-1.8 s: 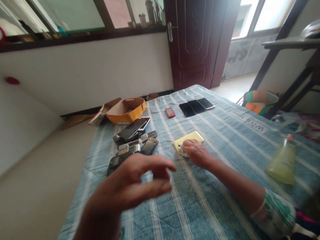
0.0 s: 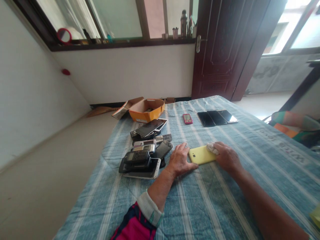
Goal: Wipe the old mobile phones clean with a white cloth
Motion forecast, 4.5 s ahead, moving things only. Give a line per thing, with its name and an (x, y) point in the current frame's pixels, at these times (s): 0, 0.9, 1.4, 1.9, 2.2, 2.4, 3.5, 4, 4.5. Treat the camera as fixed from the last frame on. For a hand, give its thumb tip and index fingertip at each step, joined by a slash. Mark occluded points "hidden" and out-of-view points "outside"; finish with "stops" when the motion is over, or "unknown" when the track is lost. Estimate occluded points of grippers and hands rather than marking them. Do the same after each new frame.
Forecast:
white cloth: (213, 149) (211, 150) (212, 152) (199, 158) (208, 153) (200, 157) (210, 143) (201, 148) (198, 150)
right hand: (218, 151)/(210, 150) (216, 151)/(212, 152) (215, 152)/(212, 154) (204, 159)/(200, 160) (214, 154)/(209, 156) (206, 158)/(200, 160) (215, 146)/(210, 146) (207, 149)/(202, 150) (204, 151)/(199, 151)

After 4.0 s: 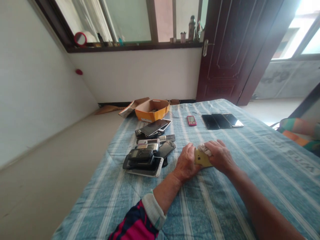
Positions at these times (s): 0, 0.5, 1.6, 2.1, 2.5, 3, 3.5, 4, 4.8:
yellow smartphone: (206, 159) (209, 156) (207, 159) (218, 157) (207, 160) (207, 160) (206, 160) (210, 159) (210, 159)
white cloth: (205, 149) (201, 152) (207, 150) (198, 153) (204, 150) (205, 151) (204, 152) (217, 148) (218, 150)
left hand: (203, 166)/(197, 148) (204, 166)/(197, 148) (203, 168)/(197, 151) (205, 165)/(198, 152) (203, 167)/(198, 154) (203, 167)/(198, 154) (203, 167)/(198, 154) (203, 167)/(198, 156) (204, 168)/(198, 157)
right hand: (210, 151)/(205, 151) (207, 153)/(202, 153) (210, 151)/(207, 153) (201, 153)/(198, 155) (208, 151)/(204, 153) (208, 152)/(203, 153) (209, 152)/(204, 153) (221, 151)/(217, 152) (220, 150)/(218, 151)

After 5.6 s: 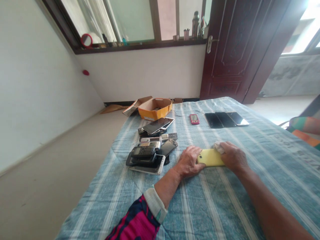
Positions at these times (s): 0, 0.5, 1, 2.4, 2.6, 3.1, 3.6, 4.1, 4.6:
yellow smartphone: (212, 157) (211, 158) (216, 153) (210, 155) (215, 154) (216, 154) (216, 154) (209, 158) (219, 153)
white cloth: (218, 147) (218, 151) (203, 158) (209, 164) (200, 163) (201, 163) (201, 161) (213, 152) (201, 158)
left hand: (205, 167)/(205, 154) (206, 168)/(204, 156) (208, 164)/(204, 156) (205, 174)/(204, 155) (206, 174)/(204, 157) (206, 173)/(204, 157) (205, 173)/(204, 157) (205, 172)/(205, 154) (204, 170)/(204, 154)
right hand: (222, 149)/(220, 150) (221, 151)/(219, 151) (211, 159)/(206, 161) (216, 166)/(211, 171) (204, 166)/(201, 170) (204, 166)/(201, 171) (205, 163)/(202, 167) (216, 153)/(214, 156) (208, 158)/(203, 160)

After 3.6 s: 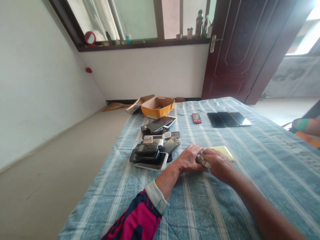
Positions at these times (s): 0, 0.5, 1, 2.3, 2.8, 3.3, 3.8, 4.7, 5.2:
yellow smartphone: (218, 153) (211, 156) (221, 152) (209, 144) (208, 145) (207, 147) (206, 145) stops
white cloth: (203, 159) (215, 151) (203, 156) (204, 153) (204, 153) (218, 148) (207, 153) (192, 161) hidden
left hand: (207, 170)/(206, 155) (207, 170)/(207, 153) (206, 167)/(206, 152) (201, 156)/(202, 147) (202, 157)/(201, 147) (201, 159)/(200, 146) (197, 157)/(199, 143) (191, 144)/(191, 138) (191, 140)/(191, 138)
right hand: (208, 161)/(204, 165) (218, 152)/(216, 155) (210, 156)/(205, 158) (209, 154)/(204, 155) (210, 155)/(206, 156) (222, 148)/(218, 152) (208, 153)/(206, 157) (192, 155)/(190, 156) (189, 151)/(186, 148)

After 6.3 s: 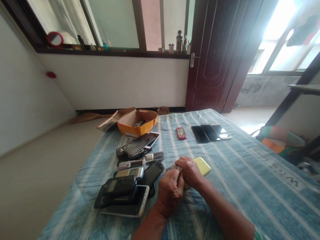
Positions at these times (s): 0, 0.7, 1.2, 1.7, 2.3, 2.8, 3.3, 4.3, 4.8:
yellow smartphone: (199, 168) (200, 167) (199, 167) (199, 168) (191, 175) (198, 168) (190, 174) (193, 172) (189, 174)
white cloth: (177, 167) (178, 166) (178, 166) (181, 169) (185, 166) (180, 170) (186, 164) (182, 169) (187, 164)
left hand: (181, 174)/(183, 177) (186, 185)/(188, 185) stops
right hand: (179, 167)/(177, 171) (180, 168)/(180, 171) (182, 169)/(181, 171) (182, 170)/(177, 172) (186, 165)/(184, 168) (179, 169)/(179, 172) (187, 163)/(187, 166) (181, 166)/(182, 169) (188, 161)/(188, 165)

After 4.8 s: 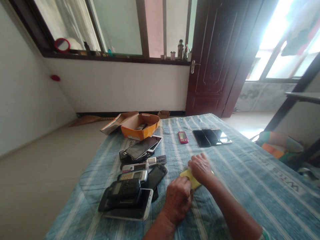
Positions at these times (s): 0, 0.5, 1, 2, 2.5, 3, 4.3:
white cloth: (190, 167) (197, 163) (191, 169) (195, 166) (198, 164) (192, 167) (198, 162)
right hand: (191, 165)/(191, 169) (199, 162)/(198, 166) (191, 167)/(190, 171) (196, 164)/(195, 168) (199, 162)/(197, 166) (194, 166)/(192, 169) (201, 161)/(199, 164)

